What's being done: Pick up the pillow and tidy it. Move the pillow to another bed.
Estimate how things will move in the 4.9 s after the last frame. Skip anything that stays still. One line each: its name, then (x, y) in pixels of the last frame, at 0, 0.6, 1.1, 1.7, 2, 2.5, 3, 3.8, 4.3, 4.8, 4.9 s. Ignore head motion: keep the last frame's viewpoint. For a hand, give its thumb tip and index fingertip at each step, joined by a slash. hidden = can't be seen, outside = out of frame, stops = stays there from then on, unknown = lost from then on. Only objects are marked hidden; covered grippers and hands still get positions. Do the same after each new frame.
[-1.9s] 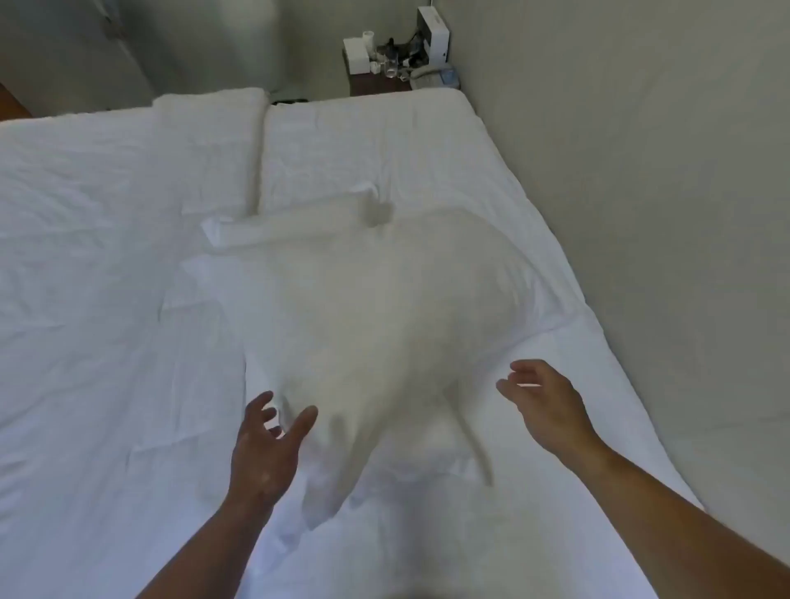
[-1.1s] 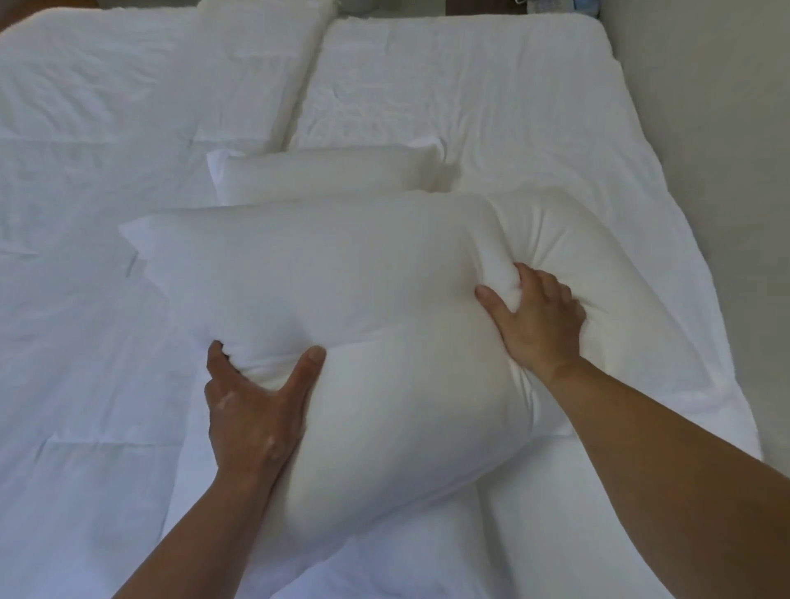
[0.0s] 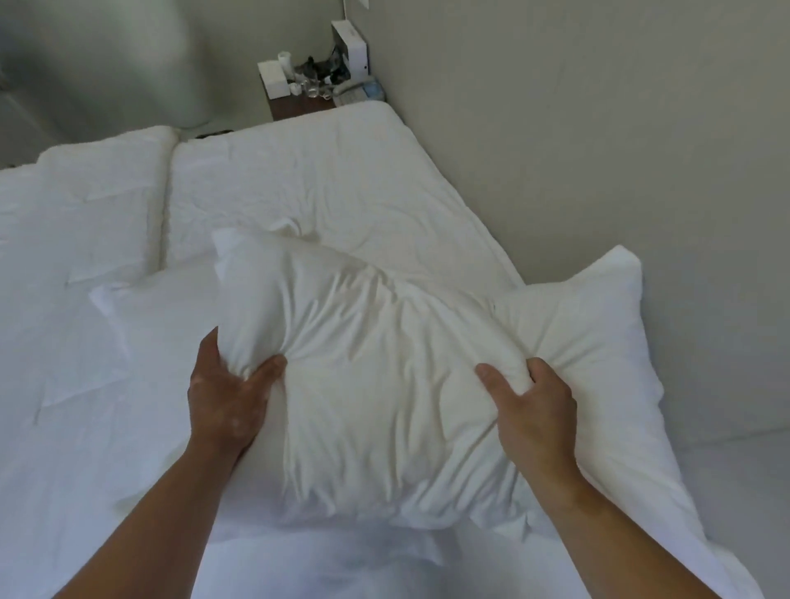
white pillow: (426, 395) (491, 443) (483, 478) (503, 460) (579, 404) (571, 406) (568, 417) (563, 395) (571, 332) stops
left hand: (283, 358)/(233, 330) (455, 338)/(437, 290) (466, 342)/(428, 311) (465, 323)/(447, 289) (524, 268)/(504, 224) (516, 281)/(503, 246) (546, 285)/(607, 247) (574, 274)/(615, 237) (540, 310)/(537, 251) (304, 533)/(283, 500) (264, 551)/(239, 527)
right hand: (480, 363)/(504, 393) (584, 485)/(596, 510) (618, 489)/(667, 461) (666, 517)/(691, 524) outside (722, 484)/(776, 485) (728, 521)/outside (771, 519)/outside (749, 533)/outside (482, 560)/(492, 527) (454, 554)/(466, 523)

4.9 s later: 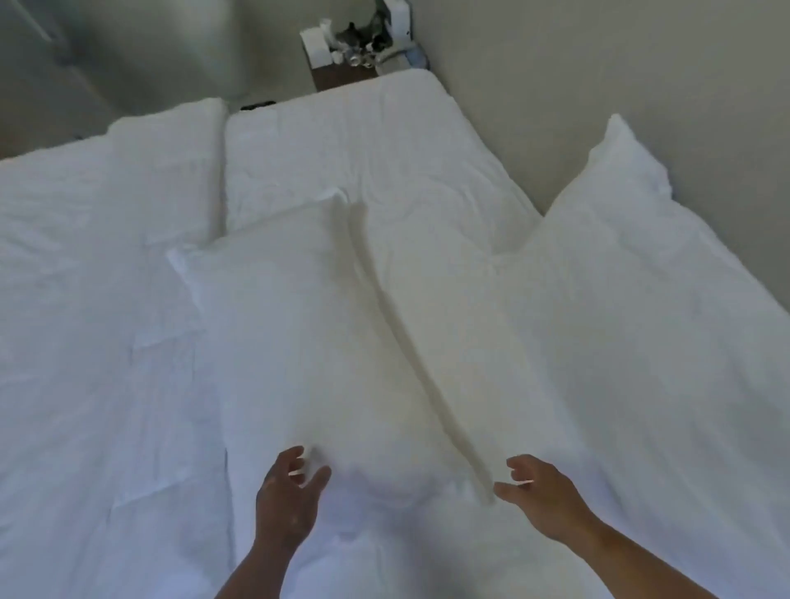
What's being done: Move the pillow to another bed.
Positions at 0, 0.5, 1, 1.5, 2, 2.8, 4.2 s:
white pillow: (315, 371) (315, 371) (309, 386) (315, 472) outside outside hidden
left hand: (330, 474)/(307, 455) (262, 439)/(223, 443) (262, 416)/(241, 404) (249, 508)/(207, 466) outside unknown
right hand: (494, 491)/(504, 468) (373, 393)/(403, 369) (354, 383)/(371, 357) (362, 448)/(383, 390) outside/(415, 542) outside unknown

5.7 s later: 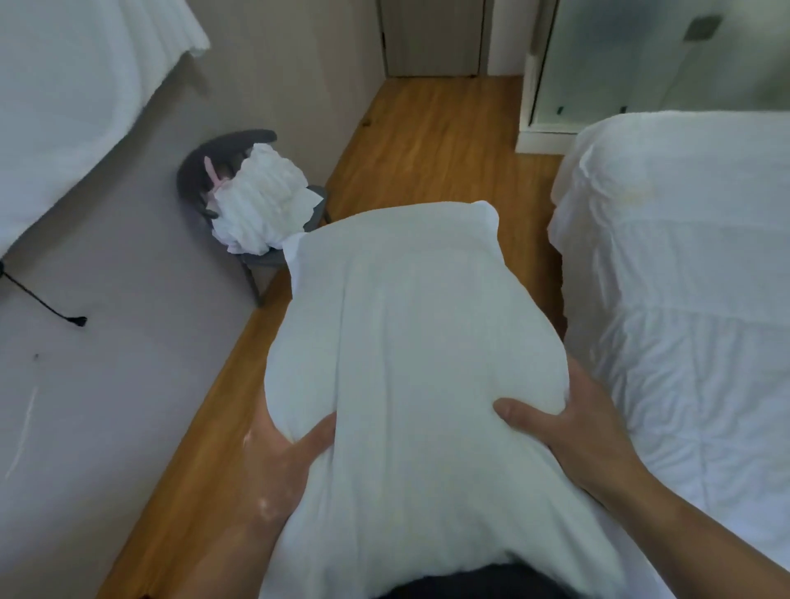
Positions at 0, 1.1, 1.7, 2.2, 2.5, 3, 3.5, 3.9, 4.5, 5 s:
white pillow: (417, 395) (480, 71) outside outside outside outside outside outside outside outside
left hand: (343, 426)/(286, 356) (449, 58)/(430, 62) outside outside outside outside outside outside outside outside
right hand: (496, 403)/(532, 349) (517, 71)/(539, 63) outside outside outside outside outside outside outside outside

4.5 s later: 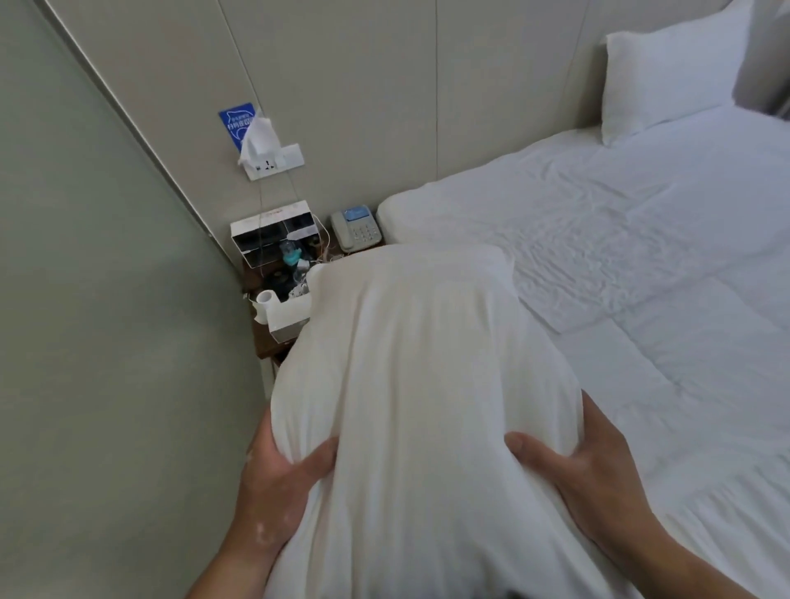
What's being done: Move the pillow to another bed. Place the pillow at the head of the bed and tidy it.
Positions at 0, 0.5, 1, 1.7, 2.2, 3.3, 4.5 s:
white pillow: (422, 426) (382, 276) (438, 185) (471, 125) (481, 143) (460, 174) (451, 127)
left hand: (341, 447)/(303, 386) (325, 270)/(314, 239) (400, 185)/(381, 157) (444, 112)/(445, 95) (466, 126)/(470, 114) (443, 166)/(437, 161) (433, 117)/(433, 104)
right hand: (503, 445)/(534, 391) (439, 300)/(472, 269) (479, 198)/(508, 194) (499, 137)/(528, 133) (493, 160)/(513, 162) (493, 149)/(480, 137) (498, 105)/(503, 95)

